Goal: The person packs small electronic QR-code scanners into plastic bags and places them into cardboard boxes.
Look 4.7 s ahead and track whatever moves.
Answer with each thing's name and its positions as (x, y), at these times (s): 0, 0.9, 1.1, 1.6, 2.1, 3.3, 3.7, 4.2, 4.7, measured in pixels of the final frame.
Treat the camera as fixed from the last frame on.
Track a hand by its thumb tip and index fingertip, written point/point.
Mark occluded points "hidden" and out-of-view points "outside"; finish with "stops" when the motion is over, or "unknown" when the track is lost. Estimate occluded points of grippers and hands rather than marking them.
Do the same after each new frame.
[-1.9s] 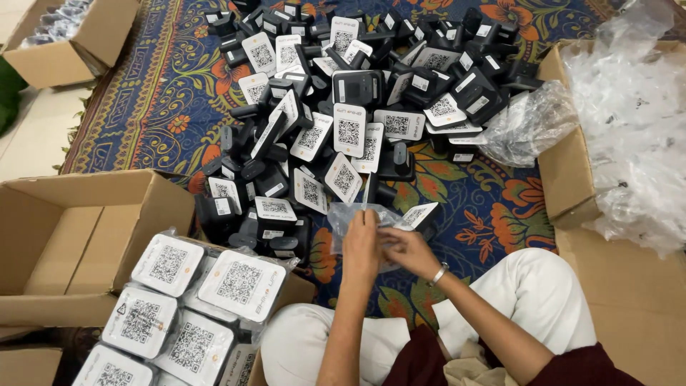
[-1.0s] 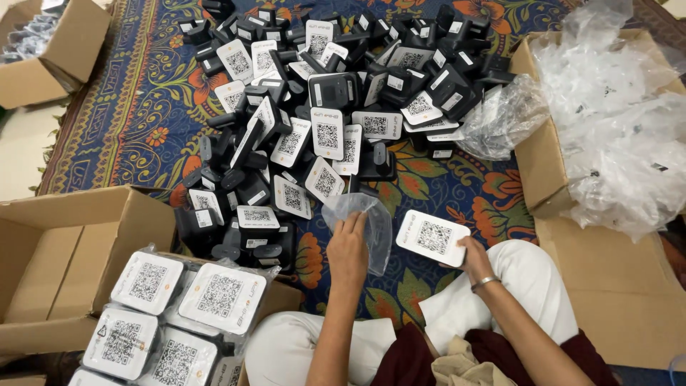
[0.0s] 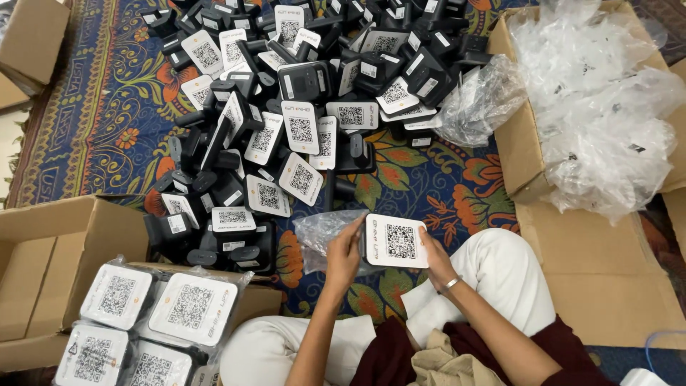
black scanner with white QR face: (396, 241) (362, 242) (356, 247) (371, 281) (401, 240) (400, 283) (385, 282) stops
clear plastic bag: (327, 238) (345, 235) (346, 242) (367, 264) (408, 239) (393, 256) (387, 259) (385, 256) (387, 266)
left hand: (359, 232)/(366, 213) (387, 253)/(401, 221) (392, 255)/(406, 223) (371, 236)/(378, 211) (421, 274)/(417, 245) (411, 268)/(405, 266) (362, 251)/(375, 233) (333, 230)/(331, 220) (370, 240)/(375, 234)
right hand: (422, 229)/(406, 241) (398, 247)/(400, 239) (394, 255)/(394, 247) (389, 252)/(390, 238) (446, 240)/(438, 234) (391, 256)/(382, 248) (422, 251)/(397, 256) (433, 227)/(431, 213) (398, 255)/(393, 248)

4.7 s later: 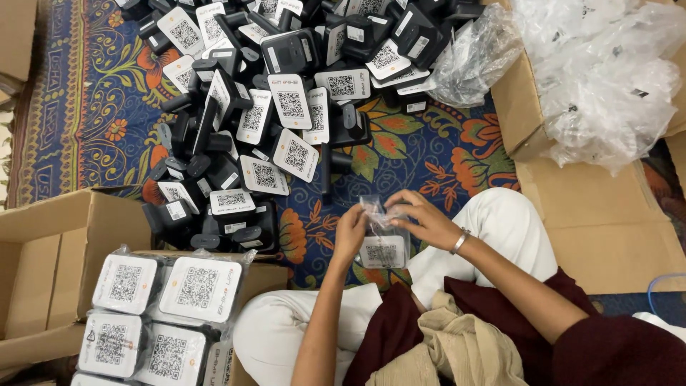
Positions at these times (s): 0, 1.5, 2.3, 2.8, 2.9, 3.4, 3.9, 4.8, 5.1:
black scanner with white QR face: (383, 250) (315, 231) (165, 340) (169, 342) (173, 340) (174, 360) stops
clear plastic bag: (383, 236) (315, 231) (165, 340) (169, 342) (173, 340) (174, 360) stops
clear plastic bag: (475, 58) (475, 58) (475, 58) (475, 58) (475, 58) (475, 58) (475, 58) (485, 79) (464, 106)
left hand: (365, 213)/(370, 207) (301, 200)/(303, 201) (158, 326)/(142, 332) (155, 338)/(144, 338) (155, 337)/(146, 336) (232, 253)/(217, 241) (423, 171)/(423, 161) (440, 125)/(448, 109) (430, 143)/(441, 123)
right hand: (393, 224)/(388, 218) (340, 275)/(318, 217) (216, 359)/(163, 340) (232, 354)/(180, 338) (232, 355)/(182, 337) (269, 261)/(255, 255) (442, 157)/(440, 153) (446, 154)/(443, 144) (449, 152)/(446, 140)

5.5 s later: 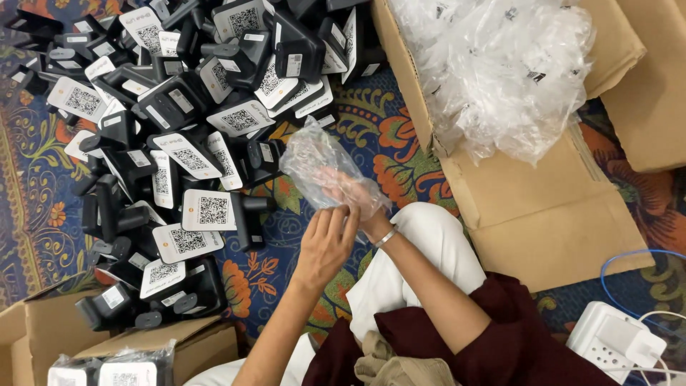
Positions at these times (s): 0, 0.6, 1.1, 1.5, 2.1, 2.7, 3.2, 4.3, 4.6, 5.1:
black scanner with white QR face: (247, 218) (247, 218) (247, 218) (247, 218) (247, 218) (247, 218) (247, 218) (357, 226) (365, 234) (343, 231)
clear plastic bag: (327, 174) (323, 216) (324, 227) (323, 247) (286, 253) (270, 293) (230, 296) (258, 278) (270, 268) (271, 274)
left hand: (346, 229)/(354, 203) (256, 182)/(244, 174) (258, 199)/(278, 203) (265, 207)/(279, 209) (217, 234)/(222, 241) (260, 263)/(233, 258) (235, 276)/(230, 271) (265, 277)/(260, 250) (290, 269)/(292, 251) (296, 273)/(280, 235)
right hand: (335, 188)/(325, 169) (319, 228)/(307, 177) (311, 247)/(286, 211) (310, 265)/(282, 218) (315, 270)/(289, 215) (313, 290)/(300, 237) (312, 225)/(311, 215) (377, 198)/(372, 194) (374, 197)/(372, 205) (369, 203)/(358, 205)

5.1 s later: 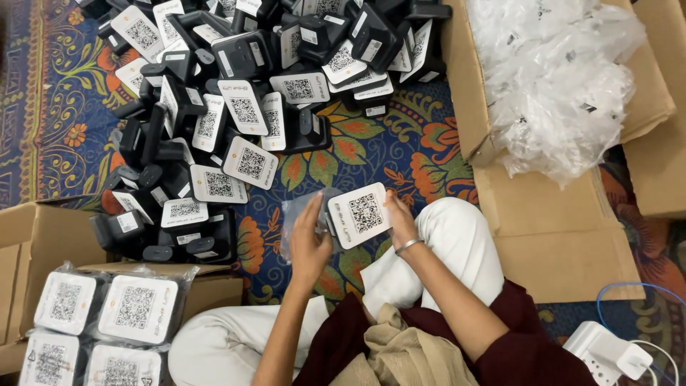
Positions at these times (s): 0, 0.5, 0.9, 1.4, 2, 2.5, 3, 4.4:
black scanner with white QR face: (359, 214) (340, 207) (322, 223) (355, 258) (341, 247) (343, 240) (343, 242) (343, 249)
clear plastic bag: (308, 223) (296, 222) (329, 221) (347, 233) (344, 223) (341, 216) (341, 217) (345, 235)
left hand: (321, 234)/(318, 193) (324, 229)/(322, 188) (371, 237)/(375, 192) (348, 234)/(333, 197) (311, 196)/(319, 193) (299, 186)/(305, 186) (291, 187)/(302, 180) (330, 217)/(327, 196)
right hand: (390, 193)/(378, 194) (371, 197)/(363, 199) (359, 220)/(357, 209) (354, 223)/(347, 219) (362, 219)/(369, 217) (363, 211)/(368, 200) (371, 199)/(383, 197) (350, 222)/(347, 219)

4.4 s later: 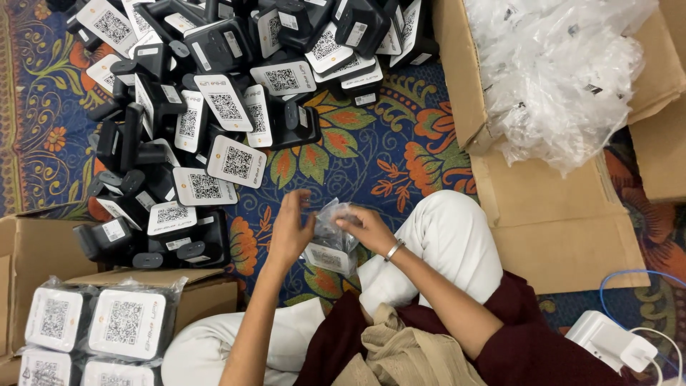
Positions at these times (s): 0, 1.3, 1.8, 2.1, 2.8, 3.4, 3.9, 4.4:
black scanner with white QR face: (329, 254) (227, 304) outside outside outside hidden hidden hidden
clear plastic bag: (331, 238) (227, 304) outside outside outside hidden hidden hidden
clear plastic bag: hidden hidden hidden hidden hidden hidden (565, 128) (400, 147)
left hand: (315, 220)/(310, 198) (195, 273)/(209, 270) outside outside outside (336, 215)/(332, 199) (480, 202)/(480, 183) (342, 196)/(336, 184)
right hand: (337, 224)/(334, 220) (266, 367)/(222, 306) outside outside outside (415, 157)/(419, 145) (545, 154)/(555, 143) (420, 183)/(421, 173)

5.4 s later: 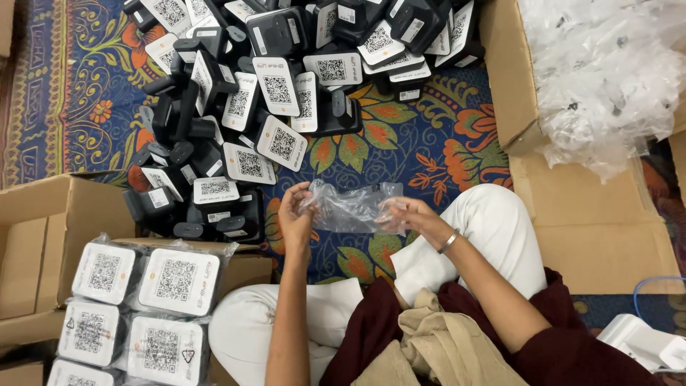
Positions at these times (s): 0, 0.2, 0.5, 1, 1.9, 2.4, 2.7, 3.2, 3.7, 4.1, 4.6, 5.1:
clear plastic bag: (354, 207) (360, 210) (359, 211) (362, 202) (370, 204) (356, 205) (350, 209) (350, 207) (338, 208) (314, 198) (258, 183) (267, 184)
black scanner with white QR face: (282, 143) (282, 143) (282, 143) (282, 143) (282, 143) (282, 143) (282, 143) (282, 143) (282, 143) (282, 143) (277, 137) (296, 160)
left hand: (313, 208)/(308, 185) (309, 212)/(309, 189) (316, 198)/(311, 187) (314, 208)/(305, 187) (318, 199)/(321, 203) (303, 197)/(300, 194) (294, 196)/(289, 192) (305, 190)/(286, 181) (399, 219)/(381, 203) (321, 194)/(312, 184) (254, 196)/(254, 187) (260, 188)/(256, 174)
right hand: (395, 205)/(384, 206) (404, 192)/(393, 196) (410, 191)/(390, 190) (405, 199)/(382, 188) (410, 187)/(394, 169) (392, 209)/(388, 179) (399, 195)/(390, 178) (412, 195)/(392, 183) (417, 198)/(382, 195) (405, 168)/(373, 173) (270, 156)/(257, 134) (303, 165)/(295, 155)

